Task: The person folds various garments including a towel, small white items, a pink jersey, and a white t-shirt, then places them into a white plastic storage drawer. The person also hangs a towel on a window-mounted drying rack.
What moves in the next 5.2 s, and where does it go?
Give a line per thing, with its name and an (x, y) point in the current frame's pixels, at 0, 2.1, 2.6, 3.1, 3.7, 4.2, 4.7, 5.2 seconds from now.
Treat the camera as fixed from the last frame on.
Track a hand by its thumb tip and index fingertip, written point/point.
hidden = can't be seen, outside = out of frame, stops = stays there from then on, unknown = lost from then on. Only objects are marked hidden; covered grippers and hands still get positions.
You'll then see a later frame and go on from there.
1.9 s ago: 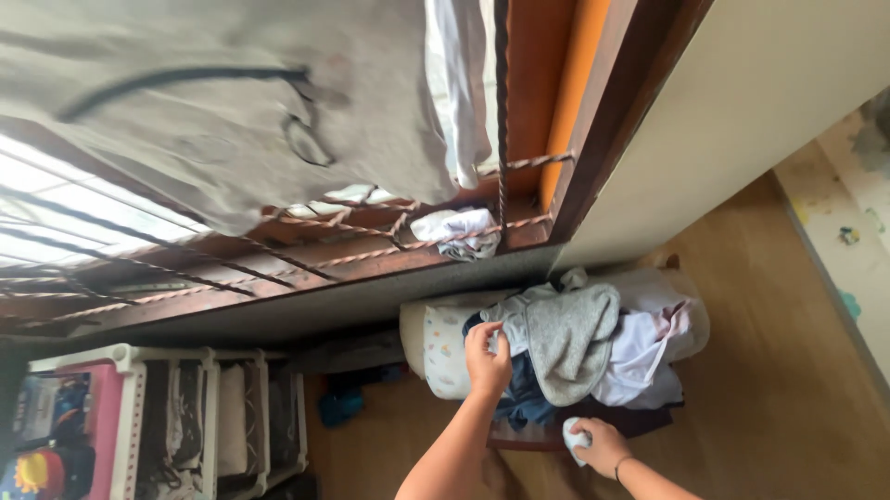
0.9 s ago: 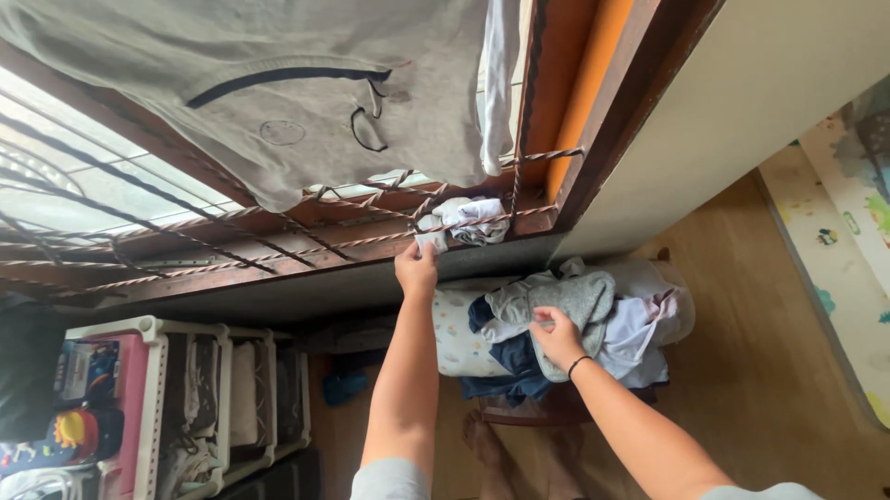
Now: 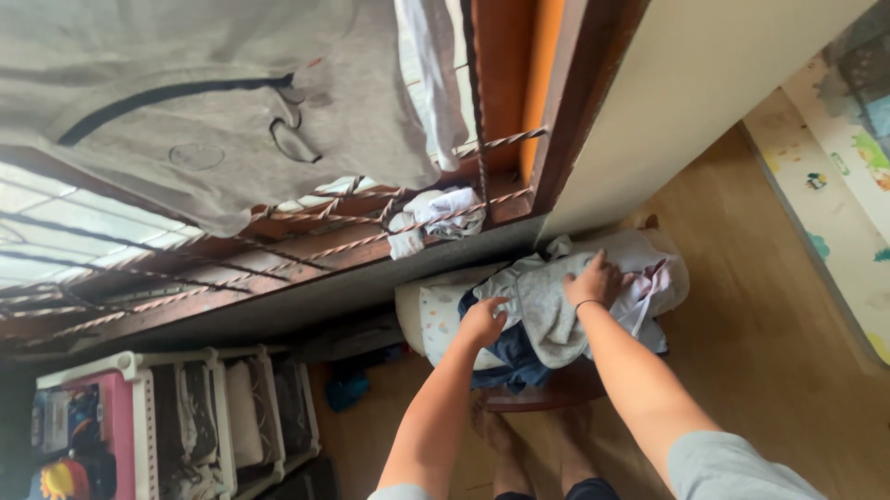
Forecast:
grey towel: (553, 308) (567, 129) (581, 107) (558, 92) (540, 100) stops
white underwear with blue print: (498, 292) (498, 292) (498, 292) (498, 292) (498, 292) (524, 293) (517, 288) (525, 288)
left hand: (505, 314)/(506, 299) (525, 66)/outside (532, 9)/outside (539, 67)/outside (494, 300)/(507, 270) (487, 341)/(497, 324) (520, 301)/(504, 267) (518, 291)/(520, 272)

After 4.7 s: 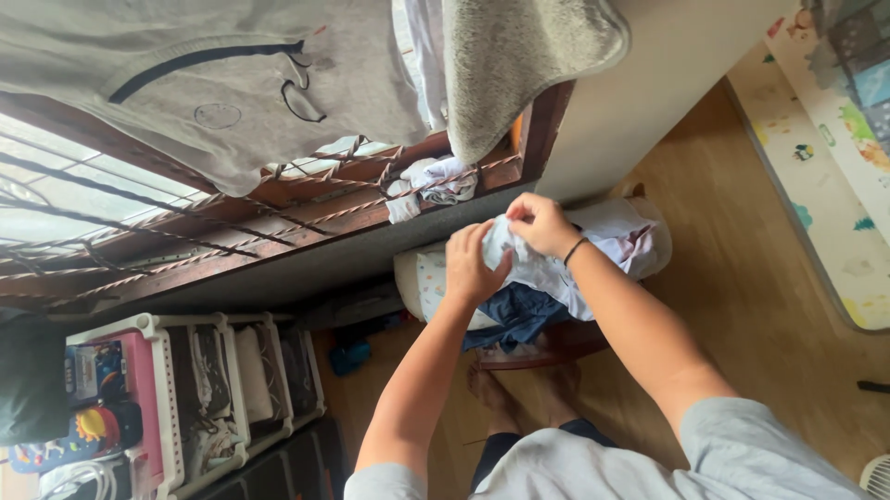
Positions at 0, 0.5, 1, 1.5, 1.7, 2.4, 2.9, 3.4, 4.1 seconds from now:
white underwear with blue print: (506, 244) (513, 246) (511, 257) (497, 250) (496, 241) (494, 241) (525, 297) (512, 271) (513, 233)
left hand: (508, 255)/(493, 223) (506, 244)/(507, 225) (489, 217)/(494, 200) (416, 208)/(419, 207) (409, 213)/(413, 214) (403, 232)/(418, 221) (420, 276)/(440, 289) (445, 280)/(443, 279) (413, 256)/(419, 250)
right hand: (510, 224)/(511, 218) (506, 236)/(505, 212) (504, 253)/(503, 197) (561, 216)/(543, 195) (563, 198)/(542, 180) (585, 179)/(585, 174) (621, 215)/(618, 229) (572, 245)/(597, 245) (600, 174)/(592, 164)

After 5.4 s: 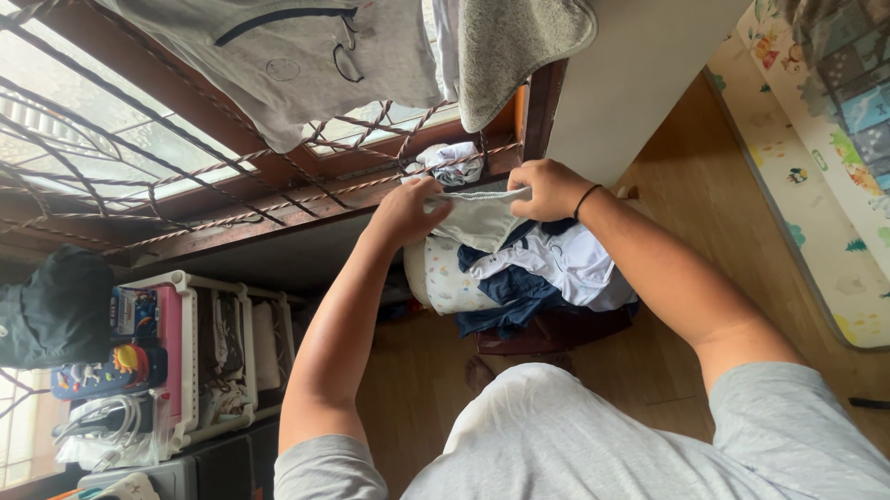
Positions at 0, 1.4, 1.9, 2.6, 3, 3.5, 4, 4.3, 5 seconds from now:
white underwear with blue print: (480, 215) (468, 229) (477, 228) (459, 206) (482, 210) (465, 242) (385, 219) (373, 201) (376, 189)
left hand: (443, 210)/(438, 194) (463, 191)/(464, 206) (457, 196)/(442, 164) (447, 205)/(461, 170) (473, 209)/(472, 177) (453, 234)/(453, 228) (373, 222)/(368, 208) (365, 213)/(351, 198) (388, 220)/(381, 194)
right hand: (515, 201)/(515, 193) (473, 231)/(474, 219) (473, 207)/(466, 180) (475, 223)/(472, 198) (481, 194)/(480, 174) (473, 231)/(474, 214) (407, 233)/(399, 220) (389, 225)/(381, 201) (394, 219)/(386, 208)

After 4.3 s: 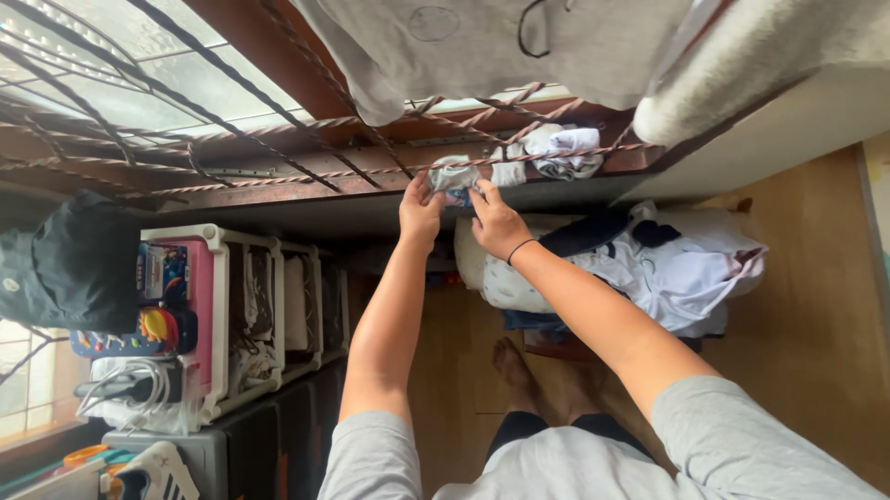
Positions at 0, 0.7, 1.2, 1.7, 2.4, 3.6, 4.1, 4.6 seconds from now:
small white garment: (598, 264) (598, 264) (598, 264) (598, 266) (647, 262) (612, 244) (567, 142) (574, 147)
left hand: (441, 195)/(425, 173) (469, 210)/(465, 177) (537, 278)/(548, 248) (555, 299)/(566, 281) (623, 267)/(617, 260) (597, 237)/(593, 221) (547, 201)/(537, 186) (533, 235)/(531, 225)
right hand: (475, 221)/(470, 191) (484, 216)/(477, 202) (602, 293)/(597, 268) (616, 305)/(613, 296) (652, 247)/(650, 230) (633, 258)/(649, 232) (576, 157)/(589, 129) (581, 204)/(584, 198)

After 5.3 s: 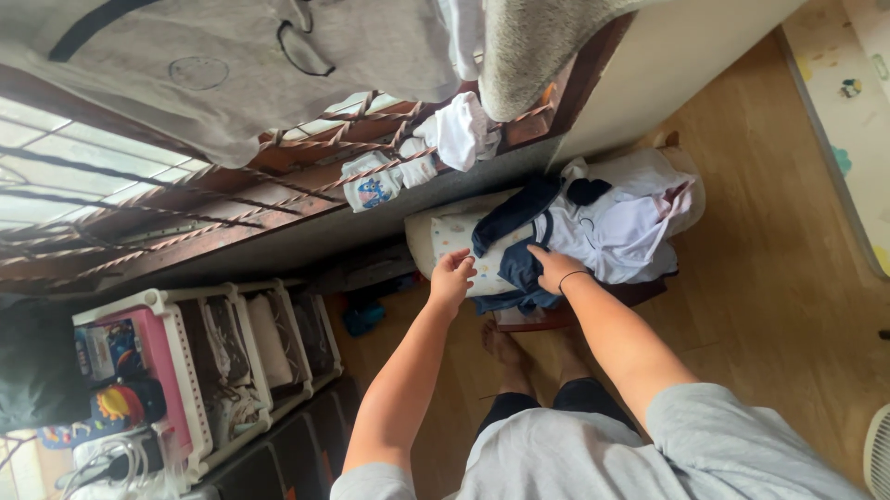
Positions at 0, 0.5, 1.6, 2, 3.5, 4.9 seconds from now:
navy and white shirt: (526, 268) (529, 267) (570, 236) (573, 240) (579, 243) (599, 270)
pale pink jersey: (633, 226) (633, 226) (633, 226) (610, 316) (724, 327) (642, 191)
left hand: (471, 260)/(470, 252) (488, 264)/(487, 256) (519, 234)/(518, 224) (494, 225)/(492, 214) (528, 222)/(530, 209) (560, 251)/(552, 208)
right hand: (544, 277)/(531, 250) (557, 280)/(539, 262) (555, 238)/(558, 226) (597, 278)/(601, 277) (685, 314)/(769, 315) (694, 163)/(666, 140)

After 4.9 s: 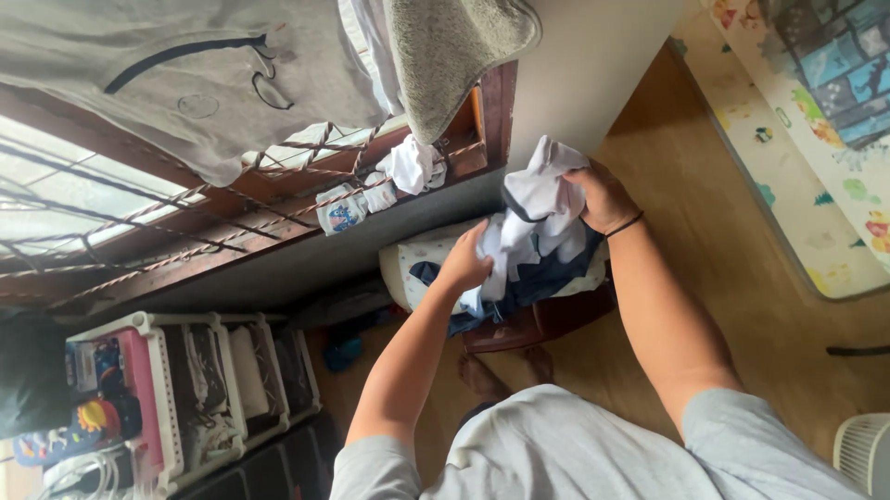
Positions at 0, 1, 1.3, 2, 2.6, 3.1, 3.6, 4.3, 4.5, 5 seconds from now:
navy and white shirt: (535, 278) (519, 291) stops
pale pink jersey: (542, 197) (492, 195) (482, 211) (381, 356) outside outside outside outside outside outside
left hand: (491, 255)/(484, 221) (434, 193)/(431, 192) (426, 198)/(409, 192) (306, 342)/(283, 349) (297, 499)/(321, 492) outside outside outside outside outside
right hand: (571, 172)/(552, 157) (544, 135)/(540, 139) (525, 128)/(512, 139) (414, 177)/(412, 186) (349, 309)/(350, 320) outside outside outside outside outside

